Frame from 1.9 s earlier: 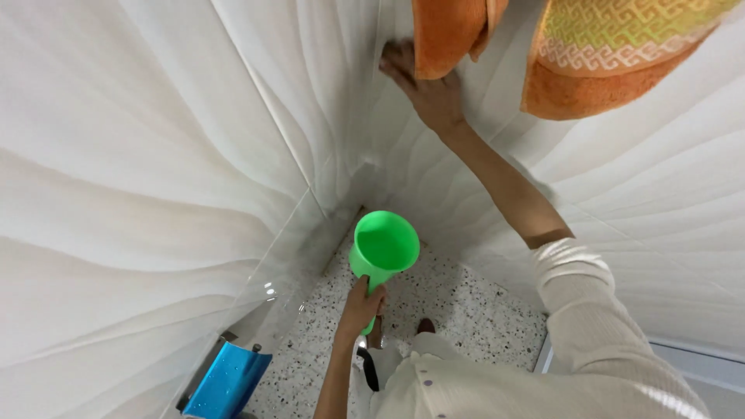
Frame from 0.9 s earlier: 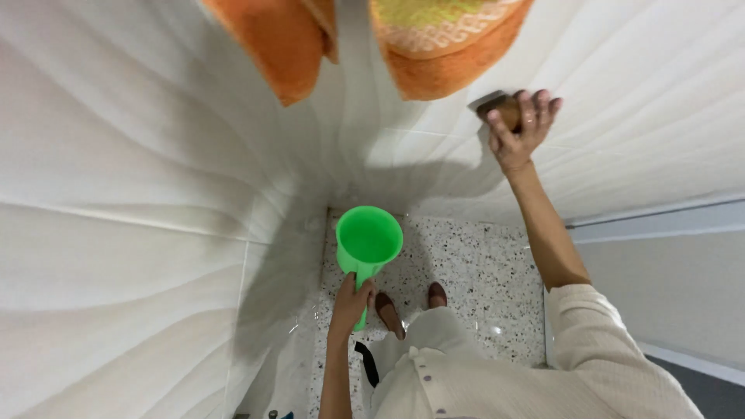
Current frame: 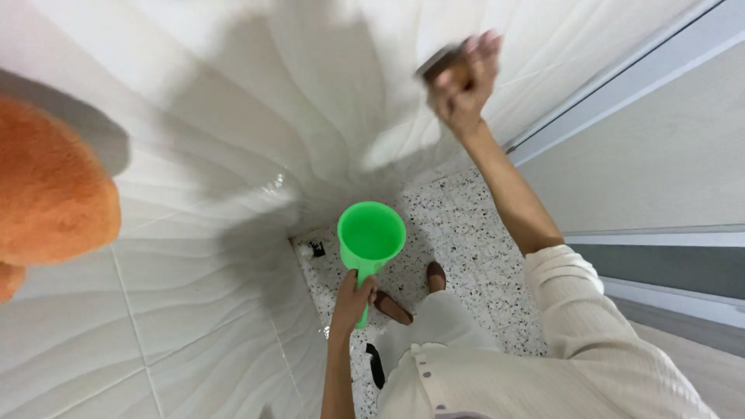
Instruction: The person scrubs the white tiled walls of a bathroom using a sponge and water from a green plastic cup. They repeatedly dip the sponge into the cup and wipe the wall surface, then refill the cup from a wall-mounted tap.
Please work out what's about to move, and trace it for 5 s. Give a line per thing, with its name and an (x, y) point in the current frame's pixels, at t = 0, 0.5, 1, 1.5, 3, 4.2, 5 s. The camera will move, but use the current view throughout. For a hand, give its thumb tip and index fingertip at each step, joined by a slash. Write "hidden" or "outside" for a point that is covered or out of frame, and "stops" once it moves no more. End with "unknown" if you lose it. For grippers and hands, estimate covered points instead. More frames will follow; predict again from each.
green plastic cup with long handle: (370, 240) (437, 199) (453, 186) (436, 213) (387, 232) (315, 280) (298, 296)
brown wooden scrub brush: (449, 68) (478, 167) (531, 110) (566, 85) (432, 144) (281, 186) (185, 215)
left hand: (373, 276)/(371, 283) (449, 247)/(435, 236) (453, 221)/(450, 222) (438, 238)/(438, 245) (396, 259)/(399, 265) (331, 308)/(334, 308) (319, 322)/(321, 322)
right hand: (425, 84)/(437, 83) (486, 155)/(484, 152) (524, 110)/(539, 105) (560, 82)/(580, 90) (422, 152)/(447, 133) (283, 195)/(274, 191) (195, 226)/(170, 237)

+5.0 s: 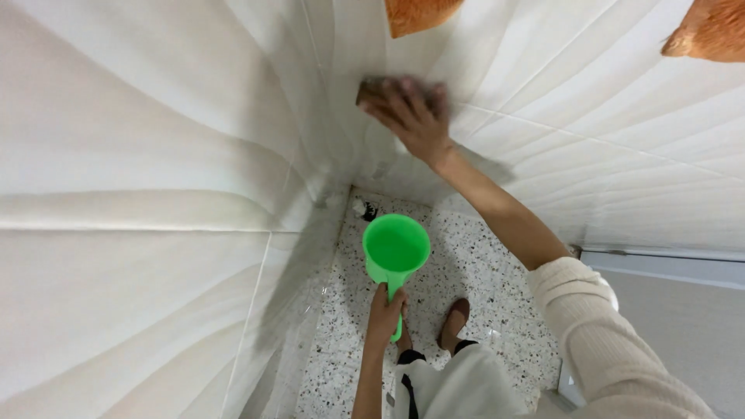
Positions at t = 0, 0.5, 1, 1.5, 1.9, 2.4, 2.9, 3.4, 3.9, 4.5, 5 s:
green plastic cup with long handle: (395, 251) (382, 258) (404, 248) (467, 256) (514, 255) (573, 264) (621, 268) (642, 258) (573, 271) (581, 267) (569, 268)
brown wooden scrub brush: (393, 94) (370, 130) (493, 169) (587, 176) (666, 195) outside outside (607, 261) outside (718, 248) (743, 257)
left hand: (401, 292)/(401, 293) (391, 295)/(392, 295) (407, 286)/(408, 286) (462, 291)/(459, 294) (501, 289)/(499, 291) (559, 295)/(557, 297) (603, 298)/(597, 296) (618, 303)/(616, 280) (562, 297)/(558, 300) (567, 295)/(564, 298) (557, 292)/(553, 294)
right hand: (385, 113)/(366, 105) (374, 139)/(349, 129) (496, 168)/(474, 171) (583, 171)/(567, 182) (641, 190)/(643, 197) outside outside (610, 260)/(597, 250) outside outside/(744, 266) outside

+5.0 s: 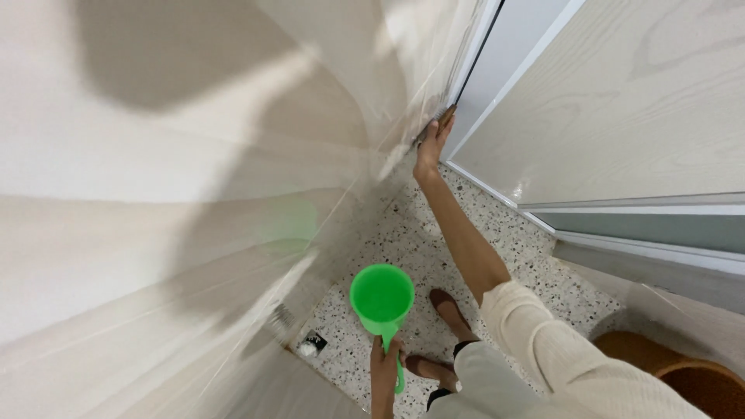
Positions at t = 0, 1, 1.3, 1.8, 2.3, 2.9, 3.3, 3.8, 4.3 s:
green plastic cup with long handle: (382, 300) (353, 337) (347, 356) (333, 396) outside outside outside outside outside
brown wooden scrub brush: (436, 126) (378, 205) (350, 248) (311, 315) (281, 359) outside outside outside (315, 361)
left hand: (394, 335)/(397, 334) (375, 367)/(379, 368) (369, 388)/(373, 387) outside outside outside outside outside outside
right hand: (434, 118)/(455, 112) (372, 206)/(395, 195) (336, 256)/(366, 234) (312, 317)/(304, 308) (283, 354)/(268, 387) outside outside outside (311, 367)/(305, 356)

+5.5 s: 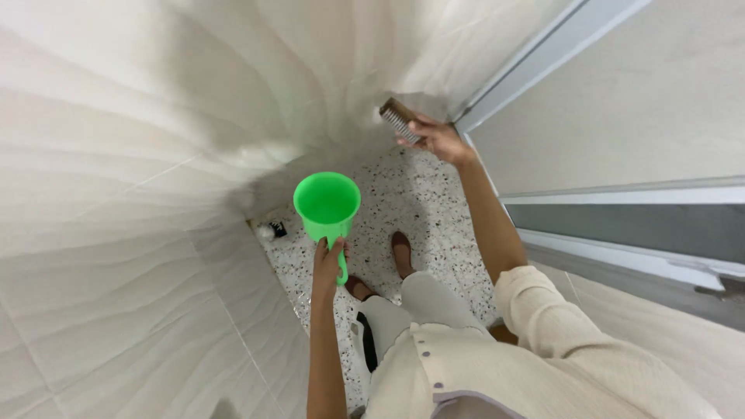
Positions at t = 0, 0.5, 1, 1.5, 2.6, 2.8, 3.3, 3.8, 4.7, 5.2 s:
green plastic cup with long handle: (327, 208) (421, 208) (481, 283) outside outside outside outside outside outside outside
brown wooden scrub brush: (403, 121) (510, 258) (494, 388) outside outside outside outside outside hidden hidden
left hand: (341, 237)/(343, 237) (412, 235)/(411, 236) (456, 294)/(452, 291) outside/(508, 416) outside outside outside outside outside outside
right hand: (407, 133)/(399, 119) (481, 255)/(492, 254) (468, 358)/(461, 363) outside outside outside outside outside outside outside

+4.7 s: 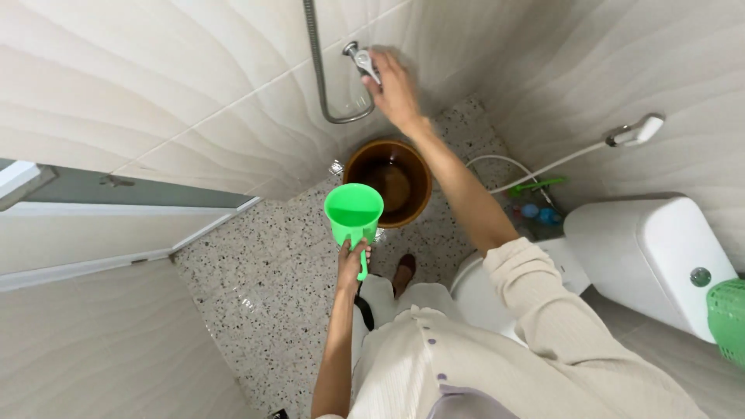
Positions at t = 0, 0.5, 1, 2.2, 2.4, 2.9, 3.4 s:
green plastic cup with long handle: (354, 214) (341, 194) (344, 178) (382, 131) stops
left hand: (365, 239)/(363, 237) (346, 220)/(347, 218) (346, 202)/(347, 203) (359, 184)/(360, 186) (350, 185)/(352, 185) (346, 176)/(349, 173) (344, 157)/(348, 155)
right hand: (361, 80)/(367, 50) (381, 55)/(370, 47) (406, 123)/(417, 104) (377, 152)/(374, 153) (376, 151)/(373, 151) (376, 146)/(373, 149) (379, 144)/(374, 150)

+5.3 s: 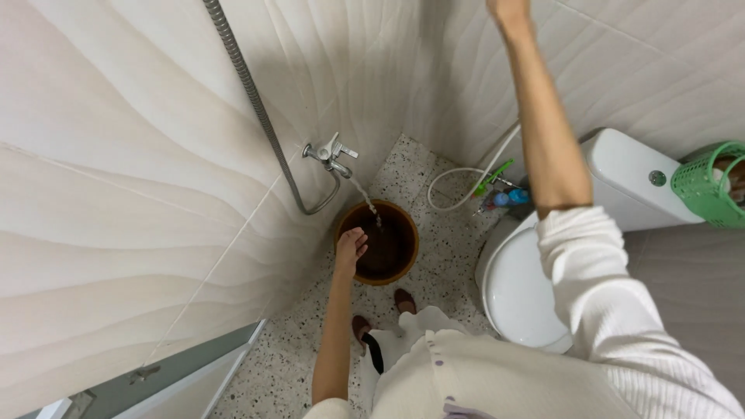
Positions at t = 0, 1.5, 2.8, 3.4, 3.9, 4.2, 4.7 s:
green plastic cup with long handle: hidden (396, 201) (396, 204) (412, 207) (404, 202) (400, 199) (392, 194)
left hand: (357, 230)/(361, 229) (357, 251)/(359, 249) (361, 250)/(363, 248) (353, 249)/(355, 245) (318, 253)/(322, 251) (304, 264)/(308, 262) (316, 278)/(318, 275)

